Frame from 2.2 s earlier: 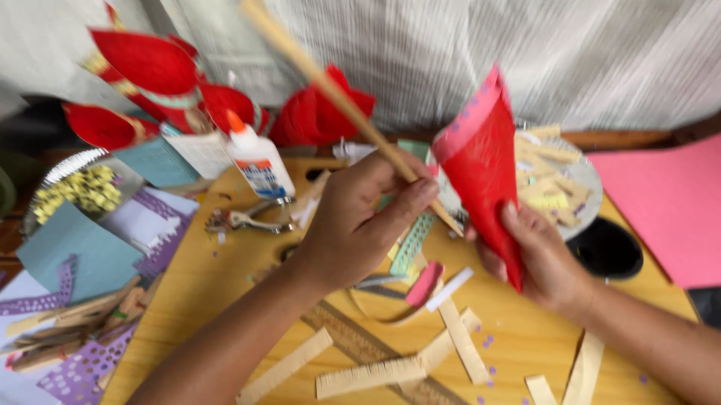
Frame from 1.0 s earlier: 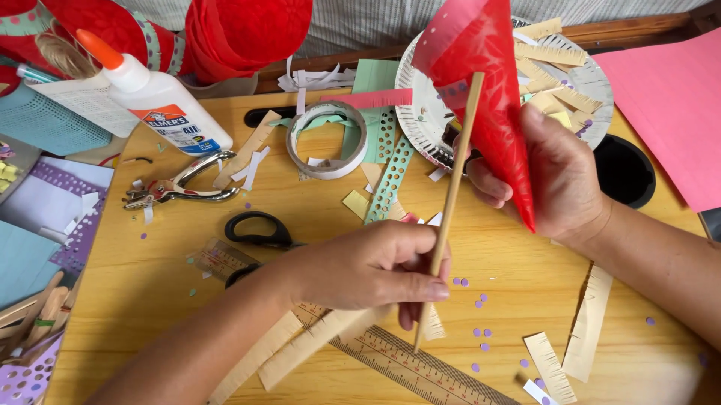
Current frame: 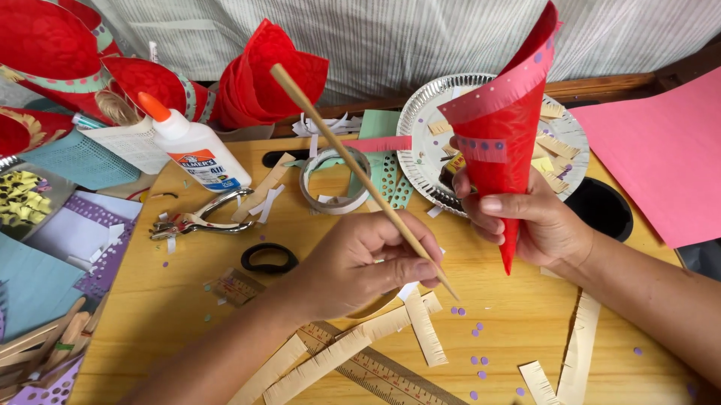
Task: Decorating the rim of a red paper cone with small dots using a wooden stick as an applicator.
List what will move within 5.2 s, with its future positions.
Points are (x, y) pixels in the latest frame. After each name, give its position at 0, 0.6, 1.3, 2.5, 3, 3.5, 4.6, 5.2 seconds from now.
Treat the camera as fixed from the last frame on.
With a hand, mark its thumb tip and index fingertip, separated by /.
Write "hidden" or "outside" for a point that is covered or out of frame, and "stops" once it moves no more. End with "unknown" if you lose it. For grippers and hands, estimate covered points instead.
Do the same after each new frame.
red paper cone with pink fringe: (501, 141) (482, 153) (471, 160) (448, 183) stops
long wooden stick: (360, 177) (411, 193) (328, 173) (262, 280) (263, 277) (260, 273) (232, 242) (229, 253)
purple paper dot: (462, 312) (462, 312) (455, 275) (385, 158) (385, 158) (384, 158) hidden hidden
left hand: (432, 269)/(438, 260) (452, 290)/(453, 287) (443, 264)/(441, 253) (376, 176)/(365, 180) (374, 173)/(365, 176) stops
right hand: (486, 204)/(461, 165) (467, 203)/(452, 192) (461, 222)/(449, 218) (435, 246)/(436, 217) stops

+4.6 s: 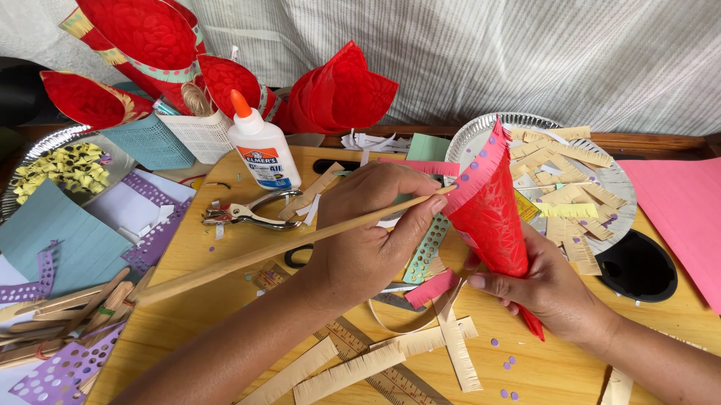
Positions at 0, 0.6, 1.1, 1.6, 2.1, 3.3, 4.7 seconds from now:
red paper cone with pink fringe: (492, 217) (492, 218) (493, 218) (504, 196) (499, 200) (500, 200) (488, 221)
long wooden stick: (302, 241) (299, 250) (282, 226) (410, 257) (403, 262) (425, 287) (294, 218)
purple paper dot: (507, 366) (507, 366) (507, 366) (507, 366) (507, 366) (507, 366) (462, 187)
left hand: (439, 196)/(431, 194) (440, 198)/(432, 195) (439, 205)/(437, 203) (491, 344)/(485, 336) (495, 341)/(485, 334) (505, 365)/(496, 359) (431, 197)/(429, 190)
right hand: (470, 281)/(475, 255) (473, 280)/(474, 251) (474, 278)/(475, 244) (481, 263)/(486, 234) (481, 266)/(482, 230) (481, 268)/(481, 230) (481, 275)/(472, 262)

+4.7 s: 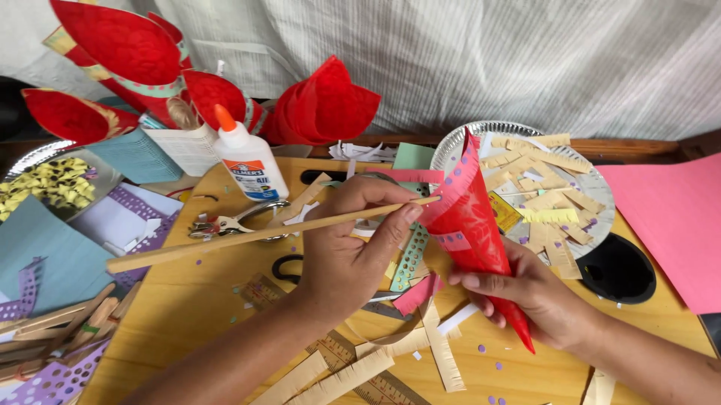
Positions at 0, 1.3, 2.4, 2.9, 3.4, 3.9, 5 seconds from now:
red paper cone with pink fringe: (471, 228) (467, 230) (483, 211) (476, 216) (477, 219) (478, 228) (464, 234)
long wooden stick: (276, 232) (271, 231) (381, 257) (407, 281) (420, 306) (266, 238) (275, 243)
purple paper dot: (491, 399) (491, 399) (491, 399) (491, 399) (476, 320) (457, 227) (438, 202)
left hand: (411, 208)/(409, 201) (408, 204)/(401, 201) (488, 352)/(481, 346) (486, 389)/(484, 382) (485, 395)/(481, 389) (424, 230)/(420, 223) (418, 211)/(415, 205)
right hand: (465, 282)/(457, 269) (460, 287)/(459, 273) (466, 269)/(466, 243) (463, 272)/(465, 251) (463, 276)/(462, 255) (466, 281)/(463, 269) (455, 289)/(452, 270)

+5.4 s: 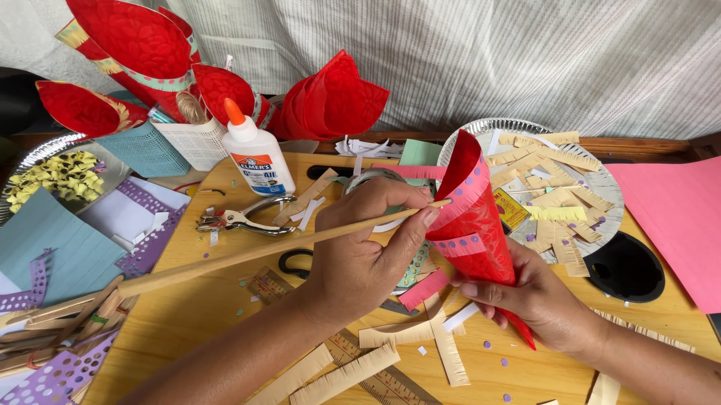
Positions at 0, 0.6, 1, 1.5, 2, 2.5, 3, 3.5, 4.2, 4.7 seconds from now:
red paper cone with pink fringe: (473, 234) (474, 233) (474, 234) (479, 224) (461, 222) (454, 224) (451, 228) (472, 227) stops
long wooden stick: (290, 244) (285, 246) (282, 246) (291, 230) (405, 303) (409, 320) (413, 336) (283, 238) (273, 243) (284, 271)
purple paper dot: (507, 397) (507, 397) (507, 397) (507, 397) (507, 397) (507, 397) (507, 397) (481, 246) (444, 197) (443, 199)
left hand: (430, 210)/(425, 204) (429, 211)/(423, 207) (429, 212)/(424, 207) (454, 244)/(450, 246) (501, 362)/(493, 357) (503, 398)/(497, 394) (499, 400)/(499, 400) (451, 245)/(449, 242) (422, 204)/(420, 199) (428, 206)/(424, 206)
right hand: (463, 289)/(461, 273) (464, 291)/(462, 270) (463, 291)/(461, 269) (469, 276)/(471, 269) (460, 289)/(454, 262) (458, 292)/(453, 268) (457, 297)/(448, 269) (472, 283)/(463, 261) (469, 280)/(462, 255) (464, 282)/(458, 254)

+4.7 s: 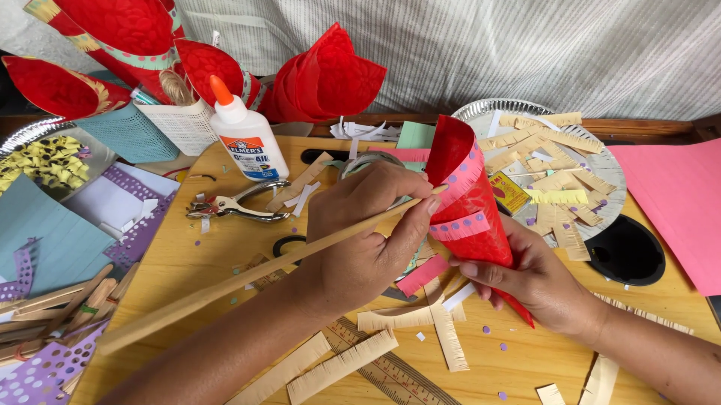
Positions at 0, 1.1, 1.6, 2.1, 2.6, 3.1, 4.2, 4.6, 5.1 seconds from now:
long wooden stick: (279, 263) (270, 278) (289, 245) (415, 286) (442, 297) (333, 249) (274, 243) (267, 243) (257, 249)
purple paper dot: (506, 403) (506, 403) (506, 403) (510, 378) (515, 348) (521, 315) (444, 182) (442, 182) hidden
left hand: (429, 194)/(425, 194) (424, 198)/(421, 202) (473, 263)/(469, 264) (500, 395)/(499, 390) outside/(488, 403) (495, 306)/(489, 304) (423, 189)/(418, 191) (420, 188)/(416, 189) (429, 201)/(426, 200)
right hand: (463, 270)/(458, 242) (463, 272)/(456, 242) (472, 267)/(465, 241) (459, 273)/(458, 242) (460, 274)/(460, 246) (473, 277)/(466, 227) (467, 271)/(463, 231) (466, 271)/(463, 235) (466, 271)/(463, 238)

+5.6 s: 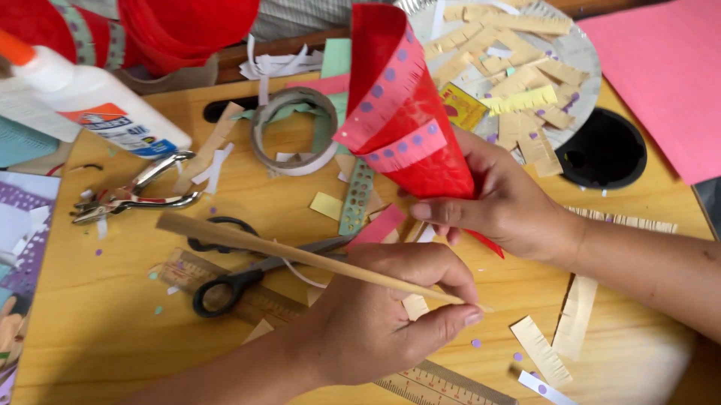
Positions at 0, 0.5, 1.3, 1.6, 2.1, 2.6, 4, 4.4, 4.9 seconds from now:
red paper cone with pink fringe: (408, 126) (404, 131) (423, 135) (419, 138) (417, 136) (416, 136) (413, 120) (409, 127) (419, 130)
long wooden stick: (318, 261) (357, 279) (46, 229) (98, 231) (123, 228) (90, 238) (326, 308) (380, 378) (79, 249)
purple paper dot: (475, 343) (475, 343) (356, 117) (349, 115) (347, 114) hidden hidden hidden hidden
purple paper dot: (517, 357) (517, 357) (517, 357) (517, 357) (517, 357) (517, 357) (517, 357) (517, 357) (383, 141)
left hand: (476, 308)/(466, 304) (465, 341)/(465, 343) (315, 132)/(313, 133) (318, 133)/(316, 133) (319, 130)/(316, 129) (313, 132)/(311, 136) (493, 339)/(482, 334) (522, 379)/(502, 374) (327, 165)/(318, 168)
right hand: (415, 214)/(404, 165) (412, 219)/(402, 170) (428, 208)/(417, 177) (426, 205)/(415, 175) (425, 206)/(416, 179) (422, 208)/(408, 171) (416, 206)/(411, 165) (414, 210)/(407, 167) (424, 209)/(413, 178)

